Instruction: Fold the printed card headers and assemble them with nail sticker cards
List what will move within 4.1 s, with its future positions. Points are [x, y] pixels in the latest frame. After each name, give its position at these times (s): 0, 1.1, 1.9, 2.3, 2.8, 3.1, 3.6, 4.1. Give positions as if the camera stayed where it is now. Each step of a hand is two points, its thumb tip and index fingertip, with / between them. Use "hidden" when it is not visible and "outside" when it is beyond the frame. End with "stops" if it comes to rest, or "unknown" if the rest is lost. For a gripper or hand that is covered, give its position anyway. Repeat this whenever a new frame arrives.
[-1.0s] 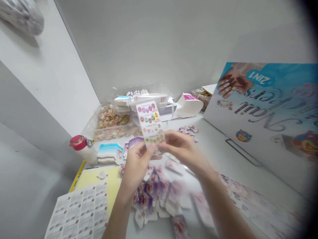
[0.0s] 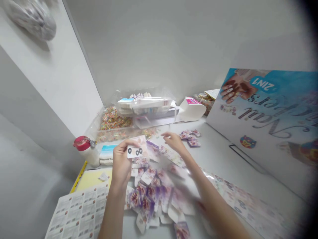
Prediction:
nail sticker strip: [136, 148] [159, 148] [180, 135] [170, 143] [165, 153] hidden hidden hidden
small purple printed card box: [182, 230] [182, 230] [183, 176] [158, 143] [166, 155] [166, 153] [173, 151] [178, 152]
left hand: [140, 146]/[137, 148] [162, 146]/[163, 142] [184, 187]/[184, 180] [158, 147]/[150, 141] [171, 163]/[164, 151] [169, 155]/[164, 151] [169, 153]/[163, 154] [167, 161]/[168, 148]
right hand: [165, 137]/[161, 136] [165, 145]/[161, 138] [182, 139]/[180, 131] [177, 141]/[174, 137] [172, 149]/[169, 150] [171, 153]/[166, 152] [172, 147]/[167, 151] [170, 153]/[168, 145]

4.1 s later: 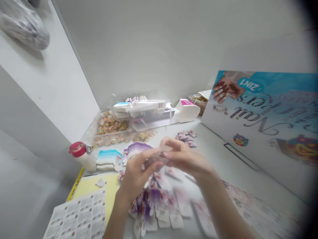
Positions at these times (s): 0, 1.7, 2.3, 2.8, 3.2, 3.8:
small purple printed card box: [157, 158] hidden [188, 143] stops
nail sticker strip: hidden [191, 171] [186, 166] [183, 129] hidden hidden
left hand: [160, 164]/[161, 151] [158, 160]/[151, 138] [157, 162]/[154, 145] [174, 167]/[170, 153] [165, 158]/[165, 152] [144, 148]/[151, 144]

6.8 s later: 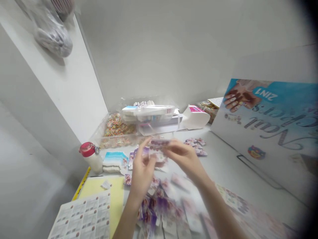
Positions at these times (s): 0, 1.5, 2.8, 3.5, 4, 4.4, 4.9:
nail sticker strip: [158, 150] [170, 148] [163, 153] [166, 154] hidden hidden hidden
small purple printed card box: hidden hidden [145, 152] [162, 164] [164, 165] [165, 164] [164, 159]
left hand: [157, 153]/[153, 142] [164, 171]/[156, 156] [152, 151]/[144, 144] [168, 161]/[165, 158] [170, 164]/[170, 156] [169, 165]/[170, 152] [168, 164]/[162, 147]
right hand: [164, 150]/[161, 150] [173, 146]/[171, 148] [170, 147]/[166, 147] [170, 152]/[168, 148] [169, 157]/[170, 156] [172, 162]/[165, 163] [174, 152]/[173, 145]

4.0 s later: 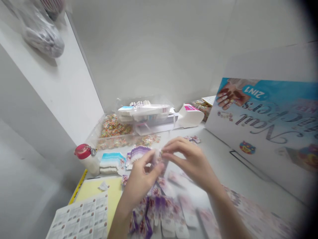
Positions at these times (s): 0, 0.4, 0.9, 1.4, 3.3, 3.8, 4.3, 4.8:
nail sticker strip: hidden hidden hidden hidden [204, 177] [203, 170] [220, 147] [171, 166]
left hand: [164, 162]/[165, 154] [164, 163]/[165, 151] [162, 163]/[157, 147] [159, 162]/[159, 156] [160, 161]/[154, 146] [165, 162]/[164, 153] [189, 181]/[174, 154] [174, 163]/[175, 158]
right hand: [164, 156]/[164, 155] [166, 160]/[159, 162] [168, 150]/[168, 144] [163, 154]/[162, 157] [196, 160]/[199, 158] [195, 157]/[199, 161] [234, 130]/[236, 131] [199, 143]/[203, 122]

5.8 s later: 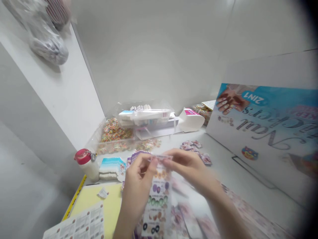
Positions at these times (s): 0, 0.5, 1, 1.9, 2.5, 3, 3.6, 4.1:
nail sticker strip: [158, 193] [170, 172] [171, 170] [165, 198] [174, 198] [154, 194] [154, 152] [155, 176]
white printed label sheet: [77, 225] [77, 225] outside [81, 217] stops
left hand: [157, 159]/[158, 163] [164, 162]/[158, 148] outside/[83, 233] [156, 174]/[155, 159] [154, 174]/[158, 162] [151, 168]/[149, 160] [151, 163]/[146, 151] [154, 176]/[156, 164]
right hand: [162, 161]/[160, 160] [178, 151]/[175, 153] [184, 149]/[181, 149] [166, 167]/[167, 167] [167, 165]/[161, 168] [168, 167]/[152, 165] [155, 162]/[152, 152] [168, 168]/[152, 167]

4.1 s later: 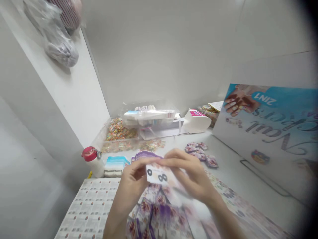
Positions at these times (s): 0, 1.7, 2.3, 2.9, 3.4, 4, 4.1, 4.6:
nail sticker strip: [160, 174] [119, 154] [128, 156] [136, 156] [164, 162] [185, 146] [185, 146] [179, 155]
small clear packet of nail decorations: hidden hidden [158, 146] [162, 145] [164, 153] [185, 145] [185, 145] [179, 153]
left hand: [159, 175]/[161, 163] [122, 153]/[116, 145] [130, 155]/[128, 147] [138, 156]/[137, 152] [167, 165]/[158, 150] [183, 198]/[187, 189] [183, 195]/[185, 188] [173, 165]/[172, 164]
right hand: [173, 168]/[157, 166] [146, 150]/[148, 145] [158, 147]/[158, 145] [164, 141]/[162, 141] [168, 157]/[168, 163] [191, 143]/[189, 145] [192, 143]/[189, 146] [183, 150]/[182, 158]

